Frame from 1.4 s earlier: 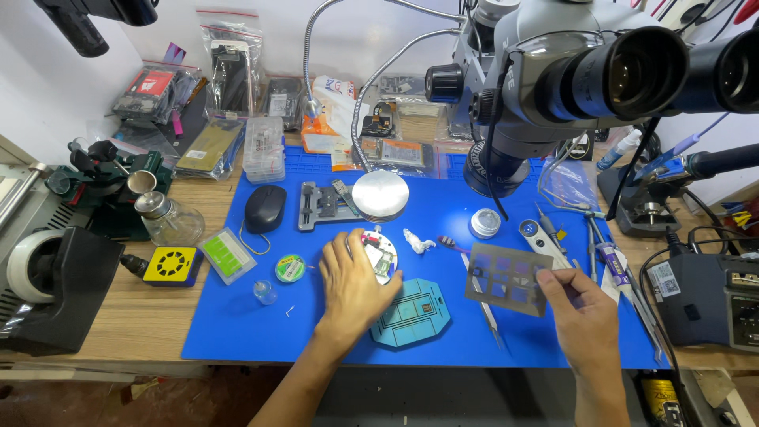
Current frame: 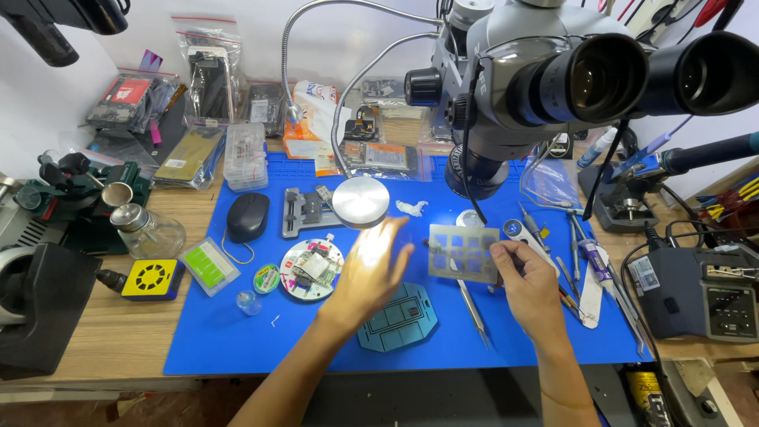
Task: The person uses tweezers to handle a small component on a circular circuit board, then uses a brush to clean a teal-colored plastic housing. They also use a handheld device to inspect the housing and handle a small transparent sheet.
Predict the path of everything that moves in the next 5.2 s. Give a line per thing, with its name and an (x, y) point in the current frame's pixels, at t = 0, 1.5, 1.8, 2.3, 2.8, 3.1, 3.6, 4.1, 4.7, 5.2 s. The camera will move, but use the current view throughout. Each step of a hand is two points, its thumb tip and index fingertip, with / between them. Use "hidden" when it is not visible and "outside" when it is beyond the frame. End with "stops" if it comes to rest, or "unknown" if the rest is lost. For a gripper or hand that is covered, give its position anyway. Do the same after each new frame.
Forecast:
metal reballing stencil: (463, 253) (383, 255) (389, 261) (386, 277) (433, 288) (437, 285) (437, 287) (390, 291) (228, 349) (285, 351)
small clear plastic container: (248, 302) (248, 302) (248, 302) (248, 302) (248, 302) (248, 302) (248, 302) (248, 302) (307, 300) (361, 297)
left hand: (413, 252)/(407, 220) (361, 263)/(363, 258) (366, 278)/(363, 277) (344, 254)/(350, 234) (423, 271)/(422, 272) (427, 273)/(424, 279) (426, 276)/(421, 284) (379, 273)/(385, 269) (213, 339)/(213, 323) (268, 340)/(281, 316)
right hand: (494, 249)/(485, 250) (414, 251)/(406, 246) (428, 248)/(413, 235) (418, 258)/(406, 243) (451, 266)/(457, 277) (453, 275)/(448, 264) (462, 261)/(450, 249) (514, 245)/(512, 262) (295, 324)/(301, 295) (359, 314)/(361, 287)

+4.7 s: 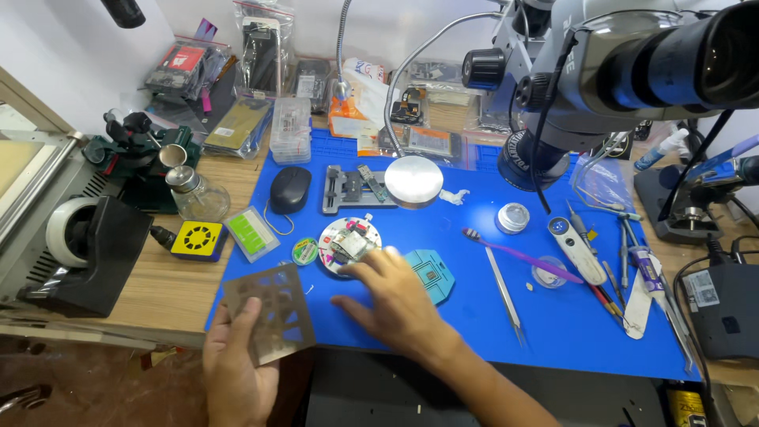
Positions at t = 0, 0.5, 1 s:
metal reballing stencil: (270, 313) (322, 322) (399, 338)
small clear plastic container: (348, 275) (403, 278) (455, 309)
left hand: (258, 302)/(258, 287) (308, 309)/(320, 288) (380, 316)/(404, 301)
right hand: (334, 298)/(343, 270) (399, 294)/(404, 268) (467, 317)/(456, 302)

